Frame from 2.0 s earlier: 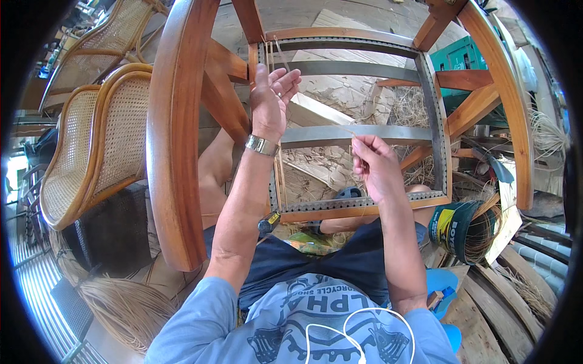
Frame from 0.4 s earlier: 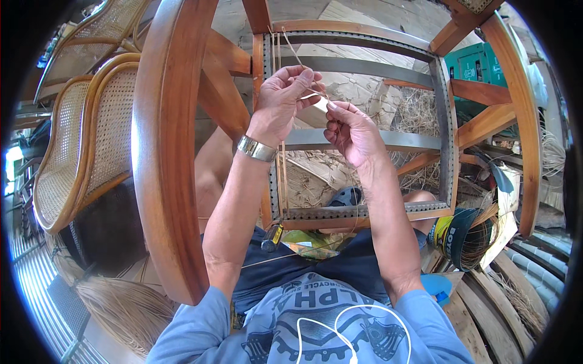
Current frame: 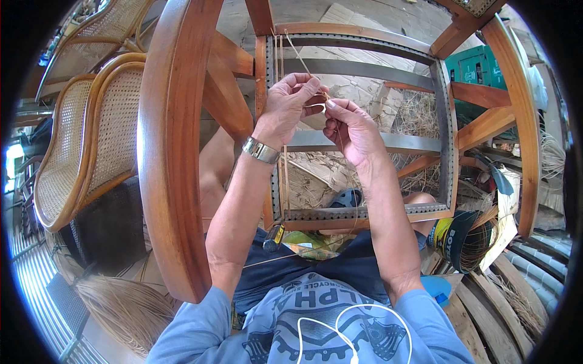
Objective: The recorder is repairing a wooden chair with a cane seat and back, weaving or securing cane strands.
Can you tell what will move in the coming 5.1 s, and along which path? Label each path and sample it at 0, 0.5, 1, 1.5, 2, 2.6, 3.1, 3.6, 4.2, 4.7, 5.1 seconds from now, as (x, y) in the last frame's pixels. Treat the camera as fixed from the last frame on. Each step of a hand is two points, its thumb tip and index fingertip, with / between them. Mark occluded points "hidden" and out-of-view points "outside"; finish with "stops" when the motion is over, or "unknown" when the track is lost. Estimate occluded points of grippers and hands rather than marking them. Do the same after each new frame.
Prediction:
thin rattan cane strand: (324, 98) (326, 98) (316, 103) (310, 101) (315, 106) (310, 96) (306, 98) (306, 95) (302, 99) (307, 102) (308, 106)
left hand: (315, 80)/(316, 81) (316, 87)/(315, 86) (317, 92)/(304, 84) (306, 95)/(306, 96) (305, 90)/(302, 89) (305, 82)/(302, 83) (303, 92)/(290, 86) (301, 81)/(298, 84) (296, 94)/(303, 104) (304, 102)/(301, 104) (307, 96)/(309, 106)
right hand: (332, 103)/(332, 103) (330, 104)/(331, 101) (315, 109)/(312, 110) (314, 107)/(313, 110) (325, 102)/(318, 106) (309, 109)/(308, 111) (308, 110)/(307, 112) (303, 107)/(301, 112) (299, 110)/(298, 111) (298, 116)/(297, 112) (303, 113)/(302, 117)

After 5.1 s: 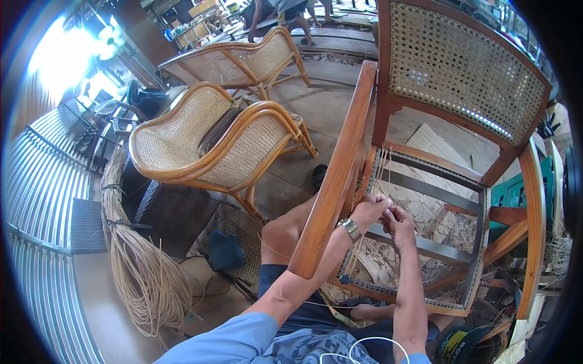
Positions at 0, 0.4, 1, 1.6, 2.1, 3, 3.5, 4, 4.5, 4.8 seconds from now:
thin rattan cane strand: (389, 207) (390, 208) (390, 194) (390, 197) (393, 194) (391, 200) (389, 205) (392, 206) (387, 199) (387, 200)
left hand: (391, 199)/(389, 207) (388, 198)/(386, 204) (391, 201)/(390, 204) (390, 203)/(389, 201) (394, 193)/(393, 189) (389, 198)/(391, 197) (390, 198)/(388, 194) (392, 198)/(387, 192) (388, 204)/(384, 195) (387, 207)/(384, 197)
right hand: (384, 211)/(383, 213) (394, 217)/(393, 218) (394, 190)/(390, 196) (395, 190)/(394, 194) (398, 192)/(389, 194) (395, 196)/(399, 200) (394, 201)/(396, 203) (402, 200)/(397, 196) (392, 199)/(388, 201) (390, 201)/(388, 203)

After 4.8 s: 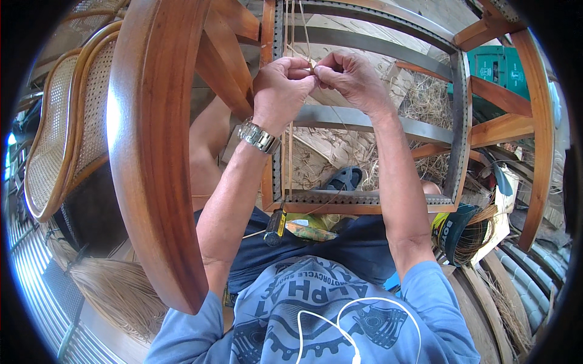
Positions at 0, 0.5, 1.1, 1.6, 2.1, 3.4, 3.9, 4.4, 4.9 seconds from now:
thin rattan cane strand: (313, 69) (318, 69) (324, 70) (324, 77) (321, 91) (323, 96) (320, 77) (317, 75) (324, 82)
left hand: (317, 79)/(307, 66) (321, 78)/(314, 68) (319, 64)/(319, 64) (318, 71)/(319, 72) (311, 79)/(309, 79) (315, 66)/(312, 70) (320, 71)/(314, 72) (314, 70)/(310, 72) (326, 50)/(322, 59)
right hand: (318, 70)/(317, 72) (321, 68)/(325, 66) (327, 71)/(334, 65) (329, 88)/(324, 86) (327, 100)/(319, 88) (325, 103)/(317, 88) (322, 77)/(324, 83) (324, 80)/(323, 83) (326, 90)/(324, 91)

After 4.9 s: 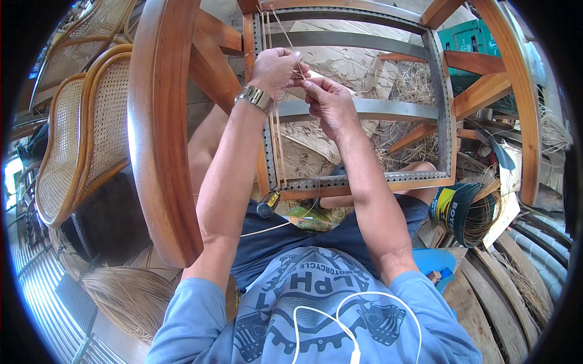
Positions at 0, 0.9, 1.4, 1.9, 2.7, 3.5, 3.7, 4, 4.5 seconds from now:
thin rattan cane strand: (303, 78) (279, 126) (256, 120) (258, 108) (290, 127) (292, 124) (293, 116) (293, 109) (291, 108)
orange and black pliers: hidden hidden (388, 285) (388, 285) hidden (411, 160) (337, 103) (308, 97) (310, 96)
yellow and green snips: hidden hidden (386, 301) (371, 293) hidden hidden hidden hidden hidden
left hand: (300, 51)/(300, 59) (285, 69)/(293, 66) (240, 50)/(248, 51) (243, 53)/(247, 56) (284, 91)/(287, 94) (282, 94)/(287, 93) (279, 92)/(285, 89) (289, 95)/(294, 93) (286, 95)/(291, 92)
right hand: (305, 84)/(304, 86) (301, 131)/(297, 127) (421, 279)/(422, 277) (384, 293)/(386, 294) (393, 281)/(395, 284) (406, 169)/(404, 163) (338, 116)/(343, 123) (311, 110)/(318, 115) (311, 113)/(317, 110)

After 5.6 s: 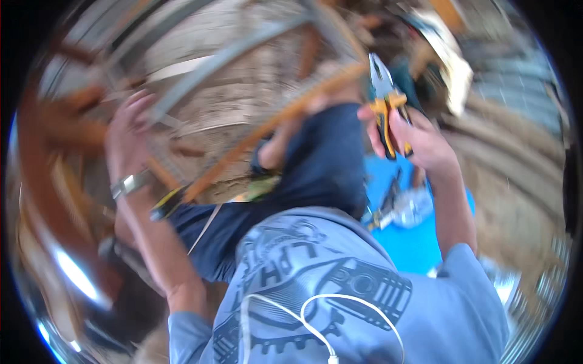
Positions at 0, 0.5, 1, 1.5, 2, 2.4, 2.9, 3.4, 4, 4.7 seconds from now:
thin rattan cane strand: (155, 120) (149, 118) (150, 114) (168, 95) (149, 87) (145, 85) (146, 83) (143, 85) (153, 87) (147, 110)
orange and black pliers: (389, 102) (388, 177) (386, 183) stops
yellow and green snips: (375, 219) (375, 219) (371, 220) (409, 201) (154, 127) (154, 106) (157, 95) (154, 94) (180, 98) (419, 180)
left hand: (138, 102)/(144, 91) (106, 91)/(114, 86) (111, 94)/(115, 87) (131, 91)/(137, 87) (135, 87)/(140, 86) (137, 87)/(143, 87) (140, 85)/(147, 86) (139, 85)/(148, 86) (139, 92)/(146, 89) (121, 77)/(124, 73)
right hand: (385, 111)/(356, 118) (381, 178)/(389, 185) (363, 208)/(373, 226) (410, 206)/(403, 195) (192, 133)/(198, 126) (167, 113)/(177, 110) (164, 100)/(178, 97) (166, 96)/(179, 93) (217, 97)/(213, 88) (406, 181)/(420, 174)

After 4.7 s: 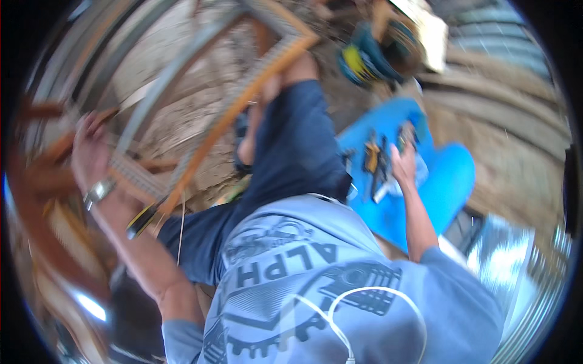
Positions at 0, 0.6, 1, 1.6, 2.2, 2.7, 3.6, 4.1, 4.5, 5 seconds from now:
thin rattan cane strand: (118, 141) (121, 164) (134, 164) (123, 152) (108, 146) (115, 143) (119, 154) (129, 148) (134, 142) (157, 151)
orange and black pliers: (371, 153) (371, 153) (376, 148) (400, 127) (126, 116) (116, 125) (138, 122) (381, 141) (376, 155) (360, 192)
left hand: (87, 120)/(89, 115) (84, 138)/(89, 132) (99, 136)/(102, 130) (106, 142)/(108, 137) (102, 142)/(106, 137) (107, 138)/(112, 133) (99, 145)/(104, 139) (110, 137)/(113, 132) (125, 142)/(131, 136) (103, 165)/(103, 165)
right hand: (393, 147)/(407, 137) (386, 156)/(401, 146) (364, 149)/(376, 143) (408, 112)/(400, 109) (143, 119)/(143, 111) (134, 128)/(131, 119) (150, 134)/(165, 135) (374, 142)/(383, 140) (325, 99)/(319, 88) (302, 132)/(300, 139)

